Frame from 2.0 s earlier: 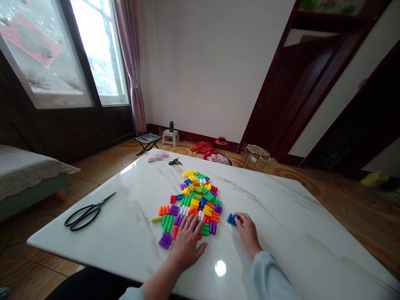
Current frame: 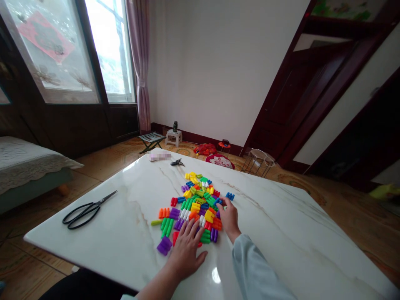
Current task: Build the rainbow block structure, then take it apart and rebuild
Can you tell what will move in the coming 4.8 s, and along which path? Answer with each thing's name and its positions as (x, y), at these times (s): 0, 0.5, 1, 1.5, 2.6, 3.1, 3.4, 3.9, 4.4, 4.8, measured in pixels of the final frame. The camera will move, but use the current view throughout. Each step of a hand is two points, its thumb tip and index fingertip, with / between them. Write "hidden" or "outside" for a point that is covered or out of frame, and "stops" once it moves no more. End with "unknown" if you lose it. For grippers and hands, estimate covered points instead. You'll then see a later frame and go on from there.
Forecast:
blue toy block: (219, 202) (240, 203) (236, 198) stops
blue toy block: (204, 207) (204, 207) (204, 207) (204, 207) (202, 206) (211, 203) (229, 210) (230, 214) (231, 214) (223, 208)
right hand: (219, 204)/(219, 198) (241, 205)/(240, 202) (238, 201)/(236, 196) (237, 198)/(237, 194) (203, 208)/(203, 203) (209, 205)/(209, 201) (225, 209)/(227, 207) (230, 213)/(230, 213) (231, 214)/(231, 212) (223, 209)/(222, 207)

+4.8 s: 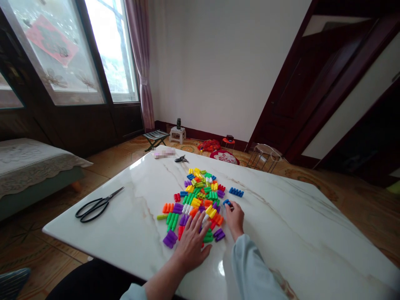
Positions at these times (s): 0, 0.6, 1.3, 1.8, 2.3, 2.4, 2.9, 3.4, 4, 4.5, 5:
blue toy block: (227, 203) (233, 195) stops
blue toy block: (184, 194) (184, 194) (184, 194) (184, 194) (184, 194) (184, 194) (182, 193) (189, 184) (237, 202) (239, 197) (238, 195)
right hand: (227, 204)/(227, 202) (233, 196)/(233, 194) (229, 200)/(229, 196) (228, 203)/(228, 197) (223, 197)/(221, 197) (211, 192)/(209, 192) (186, 196)/(184, 194) (188, 186)/(191, 184) (235, 203)/(236, 202) (238, 199)/(239, 195) (237, 204)/(232, 200)

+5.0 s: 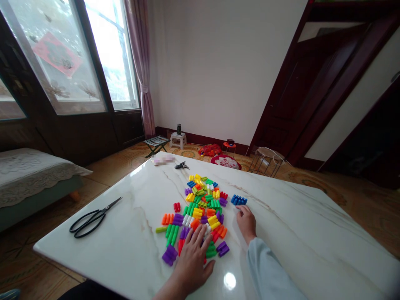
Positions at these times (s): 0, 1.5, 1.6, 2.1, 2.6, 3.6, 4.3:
blue toy block: (215, 185) (215, 185) (215, 185) (215, 185) (218, 190) (226, 203) (250, 210)
right hand: (241, 213)/(236, 208) (233, 218)/(232, 215) (230, 222)/(229, 219) (218, 192)/(214, 187) (213, 186)/(212, 180) (226, 205)/(223, 202) (252, 212)/(250, 207)

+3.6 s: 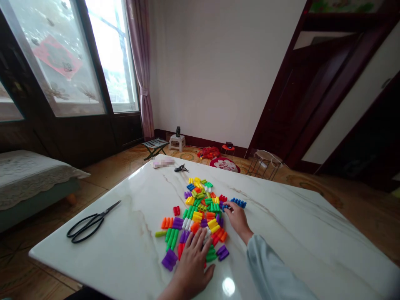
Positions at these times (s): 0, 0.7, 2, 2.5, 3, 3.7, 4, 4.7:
blue toy block: (226, 206) (249, 213) (240, 208) stops
blue toy block: (191, 187) (191, 187) (191, 187) (191, 187) (202, 206) (227, 244) (231, 241) (236, 220)
left hand: (208, 265)/(214, 237) (207, 263)/(214, 237) (212, 263)/(216, 252) (194, 189)/(193, 186) unknown
right hand: (226, 208)/(222, 205) (251, 215)/(249, 210) (229, 245)/(226, 230) (228, 247)/(224, 232) (228, 249)/(224, 232) (229, 247)/(227, 237) (234, 242)/(230, 241) (239, 223)/(236, 218)

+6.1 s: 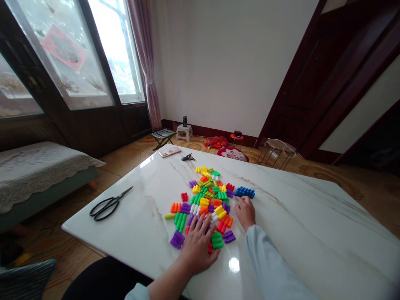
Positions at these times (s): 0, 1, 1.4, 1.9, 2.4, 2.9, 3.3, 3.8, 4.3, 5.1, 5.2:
green toy block: (222, 196) (222, 194) (230, 196) (248, 201) (249, 197) stops
green toy block: (196, 199) (196, 199) (196, 199) (196, 199) (196, 199) (196, 199) (196, 199) (196, 199) (195, 199) (224, 201) (234, 208)
right hand: (238, 202)/(236, 197) (219, 195)/(225, 191) (234, 197)/(235, 196) (252, 204)/(251, 202) (251, 200)/(252, 198) (249, 204)/(246, 200) (248, 205)/(245, 200) (207, 199)/(200, 196) (199, 198)/(192, 199) (225, 202)/(226, 201) (236, 209)/(237, 207)

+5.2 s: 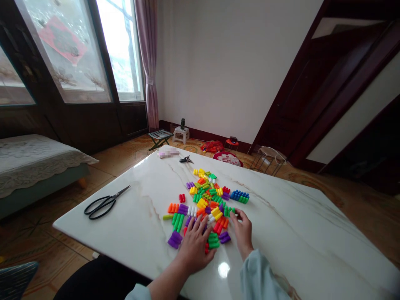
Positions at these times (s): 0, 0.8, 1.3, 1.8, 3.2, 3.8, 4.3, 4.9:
green toy block: (229, 211) (236, 202) (235, 199) stops
green toy block: (217, 199) (217, 199) (217, 199) (217, 199) (231, 206) (245, 213) (243, 218) (244, 204)
right hand: (232, 211)/(232, 210) (239, 204)/(239, 202) (239, 207)/(236, 204) (237, 208)/(233, 202) (234, 202)/(233, 202) (247, 216)/(244, 212) (244, 220)/(244, 216) (247, 206)/(249, 202)

